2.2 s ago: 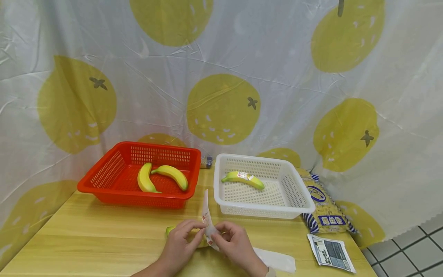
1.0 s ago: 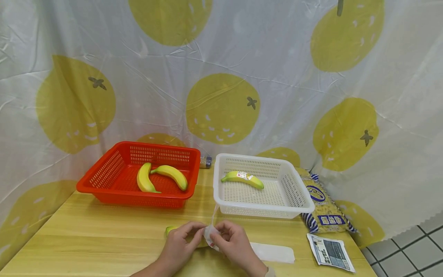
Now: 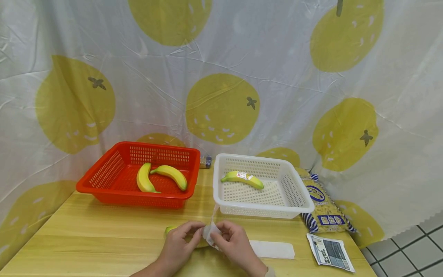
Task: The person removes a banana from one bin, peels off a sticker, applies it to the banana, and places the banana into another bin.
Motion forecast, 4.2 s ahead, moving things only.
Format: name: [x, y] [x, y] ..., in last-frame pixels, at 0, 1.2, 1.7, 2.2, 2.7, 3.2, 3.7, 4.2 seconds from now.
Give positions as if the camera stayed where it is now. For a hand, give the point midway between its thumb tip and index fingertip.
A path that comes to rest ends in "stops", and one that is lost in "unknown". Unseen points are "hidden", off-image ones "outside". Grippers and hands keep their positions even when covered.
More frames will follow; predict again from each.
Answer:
banana label sticker: [207, 232] [206, 231] [206, 230] [204, 229] [203, 227] [202, 226] [201, 223] [194, 215]
left hand: [199, 231] [197, 229] [197, 228] [195, 226] [193, 225] [192, 223] [190, 222] [185, 217]

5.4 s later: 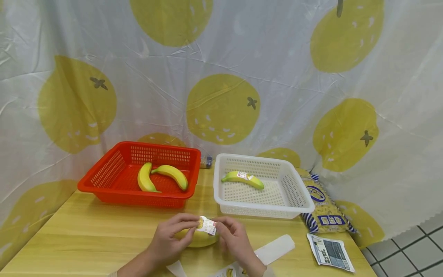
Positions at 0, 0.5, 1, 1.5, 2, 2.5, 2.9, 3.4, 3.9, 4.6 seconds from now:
banana label sticker: [207, 225] [201, 232] [199, 235] stops
left hand: [193, 229] [191, 223] [189, 232] [187, 235] [189, 237] stops
right hand: [210, 224] [203, 232] [200, 235] [197, 237] [196, 238] [199, 235] [197, 241] stops

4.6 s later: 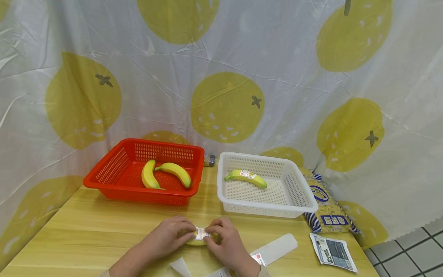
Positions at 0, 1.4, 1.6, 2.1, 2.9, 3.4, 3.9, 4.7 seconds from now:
yellow banana: [198, 237] [200, 238] [206, 237] [214, 238] [260, 193] [244, 185] [242, 190] [241, 183]
banana label sticker: [201, 233] [202, 236] [211, 235] [220, 236] [268, 193] [245, 183] [244, 187] [245, 182]
left hand: [192, 236] [192, 237] [195, 224] [217, 200] stops
right hand: [199, 237] [202, 237] [211, 237] [222, 241] [266, 199] [246, 186] [245, 190] [247, 187]

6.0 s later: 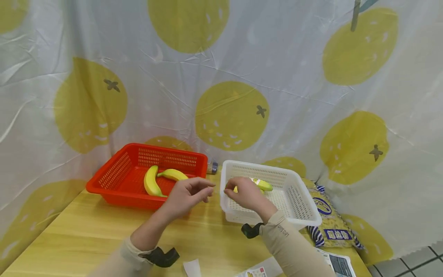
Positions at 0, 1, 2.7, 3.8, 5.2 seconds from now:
yellow banana: [150, 182] [152, 182] [146, 176] [144, 177] [204, 211]
left hand: [208, 190] [150, 186] [147, 195] [134, 189] [168, 224]
right hand: [220, 193] [190, 205] [190, 204] [189, 204] outside

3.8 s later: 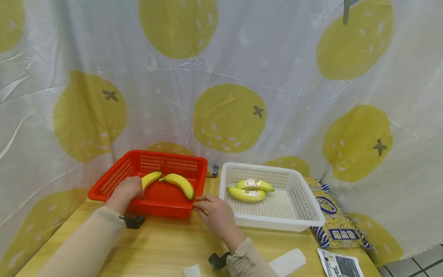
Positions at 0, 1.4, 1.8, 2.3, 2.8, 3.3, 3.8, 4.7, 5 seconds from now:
yellow banana: [144, 182] [201, 215] [210, 239] [207, 239] [202, 236] stops
white sticker backing strip: [275, 268] [275, 268] outside [239, 275] [229, 265] [224, 259] [227, 258] [220, 256] [217, 257]
left hand: [134, 195] [165, 228] [180, 249] [177, 248] [186, 249] [195, 263] [194, 249] [191, 244] [194, 253]
right hand: [188, 208] outside outside outside [200, 269] [202, 257] [213, 255] [209, 257] [203, 255]

